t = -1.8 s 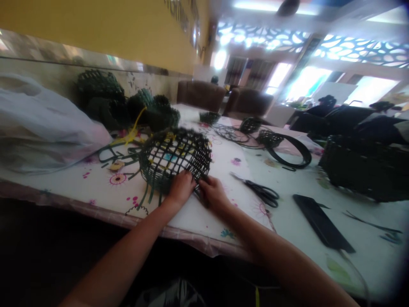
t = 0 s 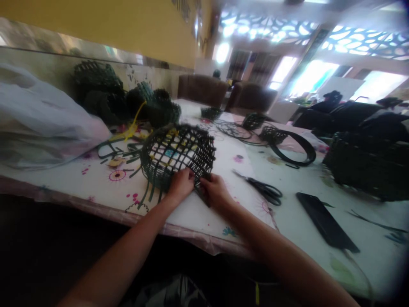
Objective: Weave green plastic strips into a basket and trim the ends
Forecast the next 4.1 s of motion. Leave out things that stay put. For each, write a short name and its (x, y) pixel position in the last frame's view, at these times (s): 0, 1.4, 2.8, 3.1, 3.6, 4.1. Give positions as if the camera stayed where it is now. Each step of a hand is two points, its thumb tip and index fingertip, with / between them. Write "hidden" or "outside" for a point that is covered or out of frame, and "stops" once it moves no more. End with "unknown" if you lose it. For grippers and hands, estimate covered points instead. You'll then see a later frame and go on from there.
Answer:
small green woven basket with loose strip ends: (178, 155) (172, 153) (201, 154) (204, 155) (208, 158) (214, 158)
left hand: (192, 177)/(195, 177) (199, 181)/(194, 175) (198, 146)/(193, 142) (201, 143)/(197, 139) (199, 144)/(197, 140) (201, 140)/(200, 137)
right hand: (199, 180)/(203, 183) (202, 181)/(202, 186) (212, 163)/(210, 151) (213, 170)/(226, 143) (211, 170)/(221, 142) (220, 164)/(225, 147)

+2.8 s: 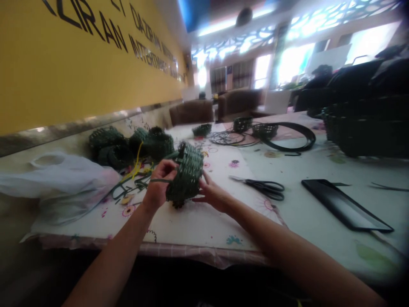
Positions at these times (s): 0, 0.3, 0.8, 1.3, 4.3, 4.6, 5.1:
left hand: (177, 170)/(173, 168) (178, 167)/(176, 164) (176, 169)/(174, 166) (177, 165)/(177, 163) (177, 174)/(168, 175) stops
right hand: (197, 179)/(199, 168) (195, 186)/(207, 157) (193, 186)/(199, 160) (200, 179)/(202, 162) (196, 184)/(200, 168) stops

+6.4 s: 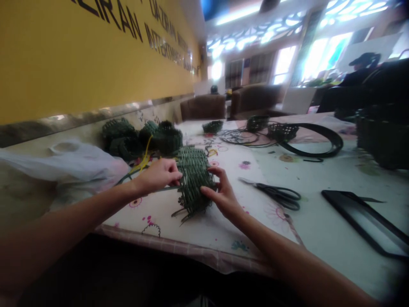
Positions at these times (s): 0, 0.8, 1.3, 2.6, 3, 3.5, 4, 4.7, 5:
left hand: (182, 175)/(176, 177) (182, 176)/(176, 178) (186, 177)/(180, 180) (190, 197)/(186, 204) (191, 200)/(182, 195) (193, 200)/(187, 199) (192, 195)/(192, 195) (187, 190)/(186, 195) (187, 189)/(186, 195)
right hand: (202, 187)/(208, 171) (201, 189)/(207, 173) (200, 181)/(204, 170) (200, 198)/(198, 201) (200, 198)/(197, 202) (199, 200)/(196, 205) (202, 200)/(197, 197) (198, 199)/(197, 201) (197, 197)/(195, 195)

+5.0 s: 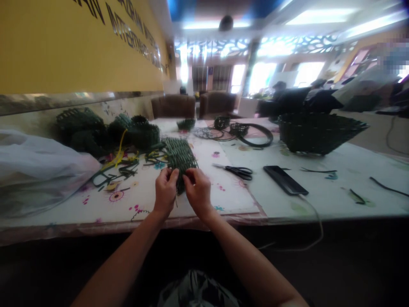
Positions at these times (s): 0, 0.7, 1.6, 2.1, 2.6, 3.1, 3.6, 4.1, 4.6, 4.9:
left hand: (178, 170)/(176, 176) (177, 175)/(174, 171) (174, 176)/(173, 175) (174, 175)/(173, 174) (173, 175)/(171, 175) (175, 177)/(176, 177) (173, 175)/(170, 176) (169, 176)/(166, 176) (170, 177)/(169, 179) (168, 177)/(167, 179)
right hand: (186, 176)/(185, 175) (186, 174)/(184, 173) (182, 177)/(181, 177) (181, 175)/(180, 175) (179, 176)/(180, 176) (183, 177)/(184, 179) (180, 177)/(182, 179) stops

